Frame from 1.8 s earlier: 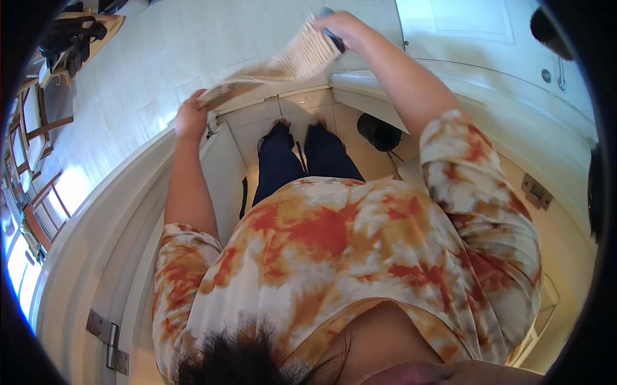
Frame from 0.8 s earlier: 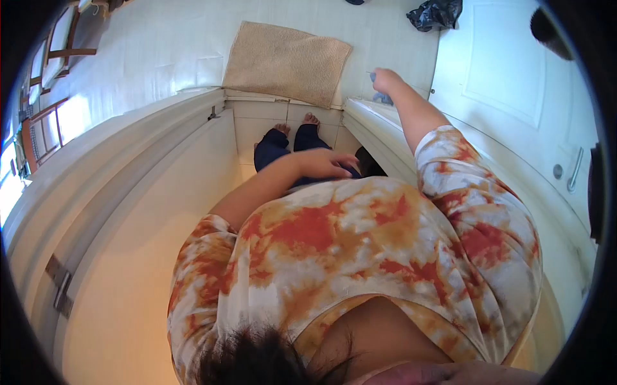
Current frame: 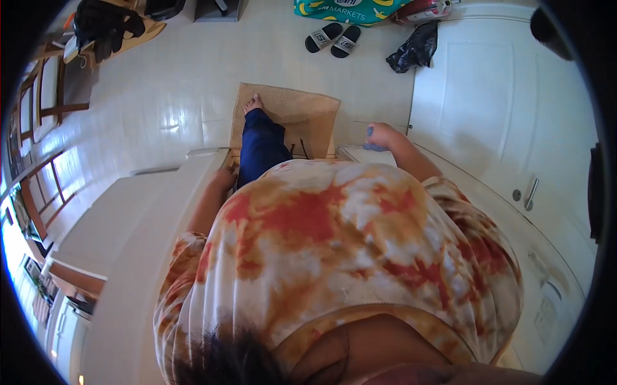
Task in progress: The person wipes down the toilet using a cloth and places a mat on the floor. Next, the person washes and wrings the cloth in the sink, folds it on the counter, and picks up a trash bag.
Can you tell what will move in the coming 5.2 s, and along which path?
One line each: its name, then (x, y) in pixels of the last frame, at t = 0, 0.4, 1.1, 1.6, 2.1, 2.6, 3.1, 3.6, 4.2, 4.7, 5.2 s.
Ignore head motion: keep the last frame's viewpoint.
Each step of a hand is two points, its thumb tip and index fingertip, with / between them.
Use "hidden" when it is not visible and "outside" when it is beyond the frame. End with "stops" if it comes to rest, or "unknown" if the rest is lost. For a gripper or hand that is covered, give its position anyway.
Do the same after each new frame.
gray cleaning cloth: (372, 141) (373, 109) (412, 122) (414, 132) (432, 127) (396, 76) (311, 26) outside (136, 2) (38, 85) (18, 227)
left hand: (238, 166)/(235, 163) (211, 115)/(211, 110) (211, 133)/(210, 127) (192, 95)/(189, 88) (227, 131)/(221, 125) (194, 161)/(192, 155) (173, 175)/(172, 170) (155, 186)/(155, 183) (119, 190)/(120, 187) (21, 171)/(23, 169) (19, 234)/(22, 226)
right hand: (365, 139)/(365, 127) (370, 105)/(372, 94) (404, 115)/(407, 107) (408, 124)/(409, 114) (425, 118)/(426, 111) (382, 66)/(382, 58) (300, 24)/(301, 17) (177, 3)/outside (139, 10)/(141, 7) (36, 95)/(39, 91) unknown

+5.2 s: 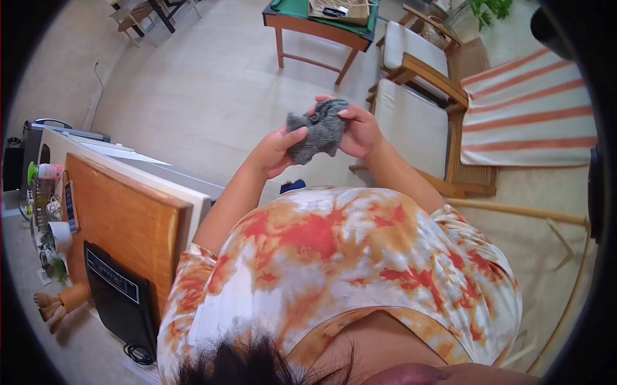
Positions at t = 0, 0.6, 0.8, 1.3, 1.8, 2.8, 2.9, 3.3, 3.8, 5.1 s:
gray cleaning cloth: (317, 131) (228, 31) (170, 49) (110, 48) (68, 92) (24, 159) (29, 161) (40, 173) (49, 186) (39, 189)
chrome faucet handle: hidden hidden hidden hidden hidden (26, 192) (26, 192) (31, 202) (34, 209) (34, 209)
left hand: (304, 127)/(307, 117) (202, 23)/(214, 25) (143, 52)/(154, 47) (87, 53)/(96, 50) (53, 105)/(57, 100) (19, 167)/(21, 168) (23, 172)/(25, 173) (35, 186)/(36, 186) (44, 192)/(47, 198) (26, 196)/(27, 199)
right hand: (346, 112)/(319, 100) (254, 20)/(248, 21) (190, 31)/(186, 36) (126, 33)/(124, 37) (72, 78)/(72, 82) (34, 185)/(38, 182) (31, 195)/(36, 193) (34, 209)/(35, 206) (32, 191)/(34, 195) (46, 187)/(49, 192)

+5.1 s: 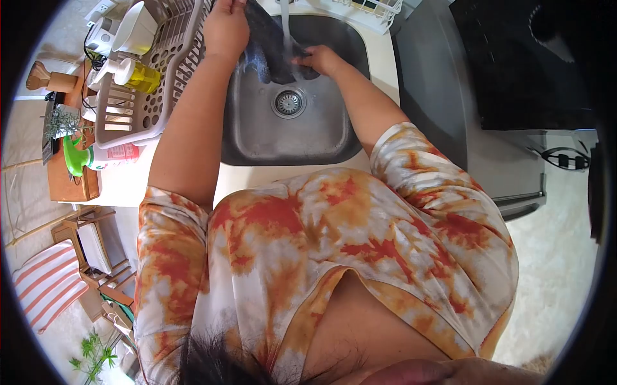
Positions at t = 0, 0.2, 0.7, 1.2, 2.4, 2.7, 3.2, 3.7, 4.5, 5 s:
gray cleaning cloth: (271, 45) (271, 42) (283, 74) (279, 72) (302, 84) (291, 79) (289, 67) (291, 65) (272, 84) (274, 100)
left hand: outside outside (289, 46)/(276, 39) (279, 37)/(282, 34) (289, 55)/(298, 63) (278, 58)/(284, 61) (288, 35)/(293, 37) (289, 39)/(291, 37) (251, 82)/(254, 90) (266, 88)/(280, 96)
right hand: (290, 60)/(300, 54) (295, 69)/(305, 61) (280, 51)/(275, 47) (268, 55)/(270, 42) (294, 53)/(301, 49) (279, 54)/(274, 52) (265, 30)/(269, 29) (290, 25)/(278, 3) (278, 85)/(279, 69) (279, 86)/(269, 82)

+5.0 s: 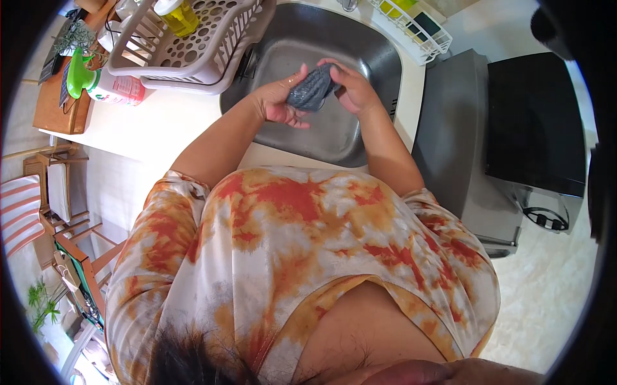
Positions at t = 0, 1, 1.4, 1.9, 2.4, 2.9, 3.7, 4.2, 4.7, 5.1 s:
gray cleaning cloth: (311, 89) (308, 97) (288, 103) (286, 98) (301, 87) (340, 104) (299, 114) (322, 111) (321, 121) (283, 167)
left hand: (308, 74)/(316, 86) (302, 100)/(297, 96) (282, 116)/(275, 96) (272, 107)/(269, 84) (275, 105)/(267, 88) (270, 104)/(274, 83) (298, 101)/(302, 86) (284, 79)/(297, 83) (276, 92)/(278, 78) (235, 177)/(241, 167)
right hand: (326, 77)/(313, 70) (308, 59)/(300, 58) (337, 41)/(309, 43) (303, 75)/(299, 78) (335, 70)/(329, 69) (379, 85)/(377, 81) (305, 91)/(308, 91) (388, 95)/(381, 90) (370, 121)/(374, 120) (330, 199)/(334, 191)

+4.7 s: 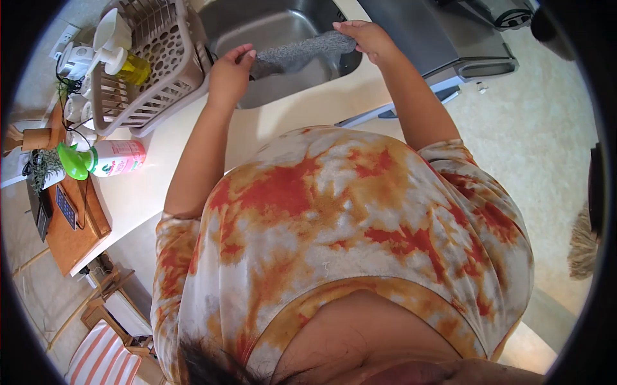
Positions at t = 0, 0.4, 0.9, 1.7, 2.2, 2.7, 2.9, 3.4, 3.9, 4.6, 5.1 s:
gray cleaning cloth: (301, 54) (301, 104) (309, 108) (313, 103) (303, 119) (306, 108) (308, 103) (294, 103) (293, 114) (303, 119) (307, 107)
left hand: (254, 53)/(246, 48) (271, 136)/(269, 127) (275, 134)/(274, 120) (304, 126)/(305, 105) (268, 99)/(273, 104) (265, 92)/(265, 83) (274, 118)/(275, 104) (277, 127)/(276, 119) (273, 122)/(275, 117) (280, 123)/(278, 114) (277, 122)/(278, 100)
right hand: (334, 27)/(336, 28) (354, 103)/(352, 97) (358, 96)/(356, 88) outside (296, 102)/(288, 99) (285, 130)/(278, 122) (308, 143)/(290, 135) (292, 122)/(285, 115) (278, 135)/(264, 120) (268, 103)/(270, 109) outside/(320, 6)

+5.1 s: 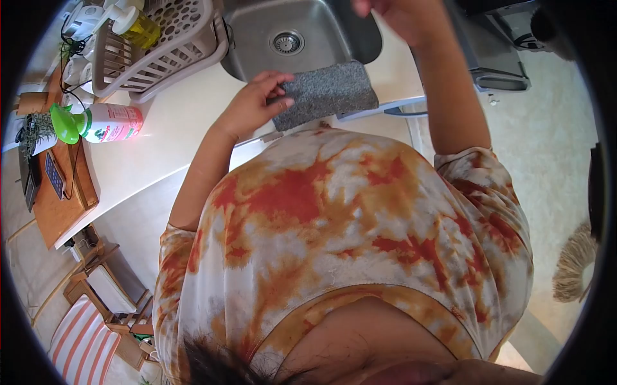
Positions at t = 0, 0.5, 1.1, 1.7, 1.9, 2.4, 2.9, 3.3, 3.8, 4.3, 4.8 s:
left hand: (290, 101)/(293, 79) (303, 119)/(308, 93) (285, 95)/(277, 83) unknown
right hand: outside outside (286, 49)/(284, 44) (297, 50)/(292, 50) (297, 48)/(293, 47) (296, 42)/(284, 47) (295, 45)/(292, 46) (283, 25)/(285, 26) outside/(284, 5) (224, 238)/(227, 234) (185, 329)/(185, 318)

